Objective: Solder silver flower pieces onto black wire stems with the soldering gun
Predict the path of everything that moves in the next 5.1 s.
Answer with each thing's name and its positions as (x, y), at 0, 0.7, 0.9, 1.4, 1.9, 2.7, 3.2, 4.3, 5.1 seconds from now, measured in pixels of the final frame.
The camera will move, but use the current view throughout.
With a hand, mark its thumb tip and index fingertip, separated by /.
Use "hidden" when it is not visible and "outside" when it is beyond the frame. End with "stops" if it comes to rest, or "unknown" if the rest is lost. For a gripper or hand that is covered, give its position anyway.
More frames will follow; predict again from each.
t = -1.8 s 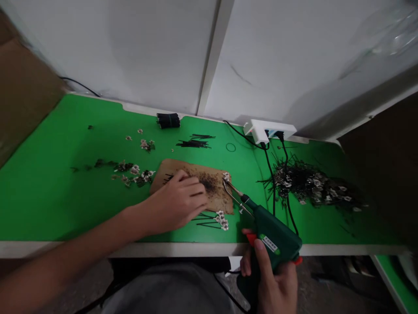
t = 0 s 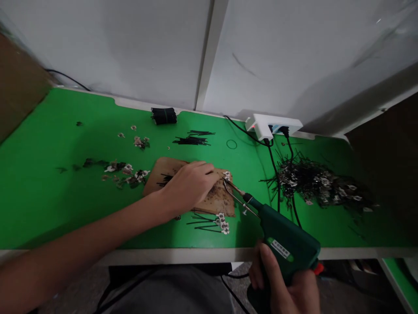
green soldering gun: (282, 242) (278, 241) (286, 250) (289, 244) (276, 232) (271, 232) (270, 230) (294, 236) (304, 247)
silver flower with black stem: (227, 177) (227, 177) (226, 178) (226, 190) (221, 211) (221, 211) (221, 211) (221, 211) hidden
silver flower with black stem: hidden hidden hidden (226, 173) (226, 173) (226, 173) (227, 172) (226, 171) (219, 215)
left hand: (215, 181)/(212, 185) (215, 181)/(213, 184) (214, 181)/(212, 186) (215, 189)/(212, 192) (186, 185)/(185, 183) (189, 172)/(186, 176) (213, 171)/(209, 175) (214, 171)/(210, 176) (211, 213)/(206, 207)
right hand: (261, 243)/(258, 252) (258, 242)/(253, 243) (268, 248)/(263, 246) (267, 240)/(259, 238) (258, 232)/(252, 234) (259, 233)/(254, 241) (259, 233)/(245, 232) (284, 237)/(273, 235) (289, 244)/(281, 239)

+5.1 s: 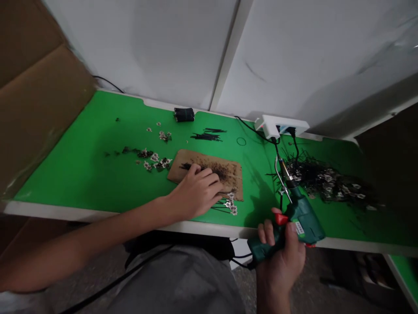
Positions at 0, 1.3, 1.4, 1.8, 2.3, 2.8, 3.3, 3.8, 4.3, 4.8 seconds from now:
green soldering gun: (300, 221) (295, 215) (295, 215) (299, 220) (306, 223) stops
handful of silver flower pieces: (152, 160) (159, 156) (160, 158) (156, 153) (236, 169) (231, 174) (235, 177) (234, 185) stops
left hand: (223, 196)/(218, 192) (169, 163)/(161, 159) (168, 162)/(160, 160) (164, 151)/(155, 154) (242, 169)/(234, 168) (228, 185)/(232, 172) (236, 182)/(239, 172) (241, 168)/(238, 166) (247, 170)/(239, 171) (233, 193)/(232, 182)

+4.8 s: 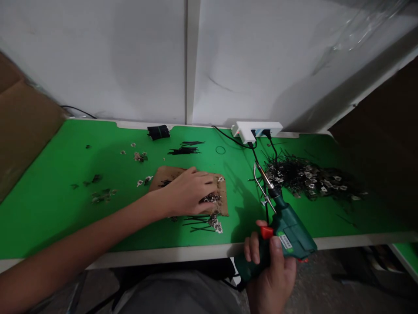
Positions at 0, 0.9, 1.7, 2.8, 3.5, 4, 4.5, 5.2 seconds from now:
left hand: (215, 206)/(213, 195) (222, 183)/(217, 181) (224, 191)/(218, 193) (222, 199)/(216, 198) (218, 202)/(212, 199) (222, 204)/(218, 201) (218, 206)/(215, 203) (216, 207)/(212, 204)

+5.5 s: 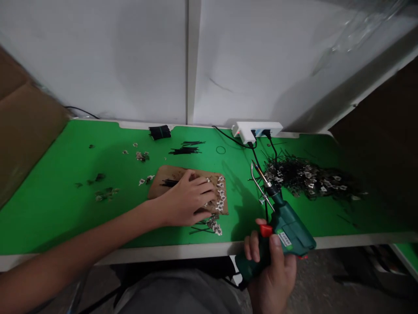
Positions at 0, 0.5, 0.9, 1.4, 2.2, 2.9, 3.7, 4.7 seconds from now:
green soldering gun: (288, 229) (298, 180) (279, 183) (279, 181) (275, 179) (281, 178) (268, 176) (266, 175)
left hand: (211, 213)/(213, 201) (215, 188)/(214, 179) (214, 185)/(212, 179) (215, 185)/(212, 181) (209, 176)/(208, 178) (216, 179)/(212, 163) (201, 185)/(196, 186) (191, 191)/(192, 183)
right hand: (271, 230)/(263, 225) (281, 185)/(276, 184) (267, 185)/(263, 187) (266, 181)/(263, 183) (265, 178)/(262, 179) (268, 178)/(263, 178) (257, 177)/(255, 178) (254, 177)/(256, 178)

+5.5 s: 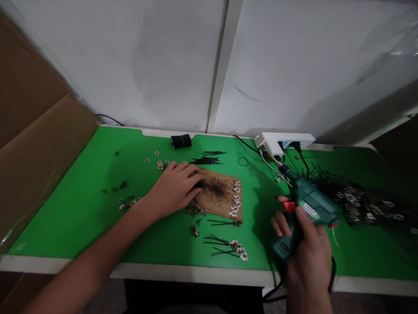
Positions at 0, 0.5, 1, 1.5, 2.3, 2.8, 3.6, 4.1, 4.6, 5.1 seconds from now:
green soldering gun: (310, 203) (319, 235) (309, 255) (300, 272) (302, 273) (302, 268) (304, 258) (306, 254) (311, 268) (314, 267)
left hand: (202, 186)/(203, 179) (210, 206)/(212, 181) (217, 200)/(212, 174) (202, 192)/(197, 194) (223, 202)/(222, 206) (229, 202)/(227, 206) (227, 200)/(228, 205) (226, 201)/(228, 205) (226, 200)/(227, 205) (227, 204)/(228, 210)
right hand: (295, 205)/(292, 203) (298, 236)/(289, 229) unknown

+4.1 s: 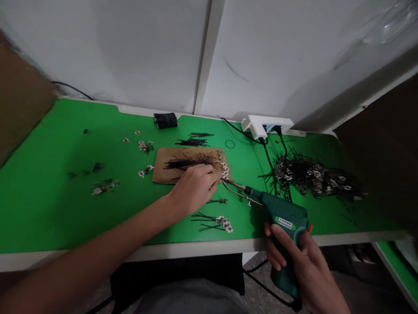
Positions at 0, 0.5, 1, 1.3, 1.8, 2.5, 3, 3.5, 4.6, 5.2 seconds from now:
green soldering gun: (283, 218) (287, 229) (289, 229) (281, 221) (279, 215) (281, 216) (279, 214) (281, 213) (286, 222) (282, 214)
silver flower with black stem: (225, 176) (224, 176) (227, 181) (225, 189) (225, 189) (225, 189) (225, 189) (225, 189) (225, 189) hidden
silver flower with black stem: hidden hidden hidden (225, 171) (225, 171) (226, 170) (226, 170) (226, 170) (226, 173) (226, 186)
left hand: (214, 180)/(216, 184) (214, 179)/(215, 184) (215, 183)/(216, 188) (204, 180)/(200, 184) (182, 172)/(179, 179) (214, 173)/(213, 179) (213, 173)/(213, 179) (217, 175)/(215, 180) (215, 174)/(215, 179) (220, 185)/(215, 189)
right hand: (272, 224)/(268, 232) (272, 231)/(264, 228) (274, 231)/(264, 228) (266, 226)/(257, 228) (268, 222)/(257, 220) (270, 220)/(261, 222) (270, 221)/(261, 223) (271, 220)/(264, 224) (269, 223)/(260, 225) (267, 217)/(260, 218)

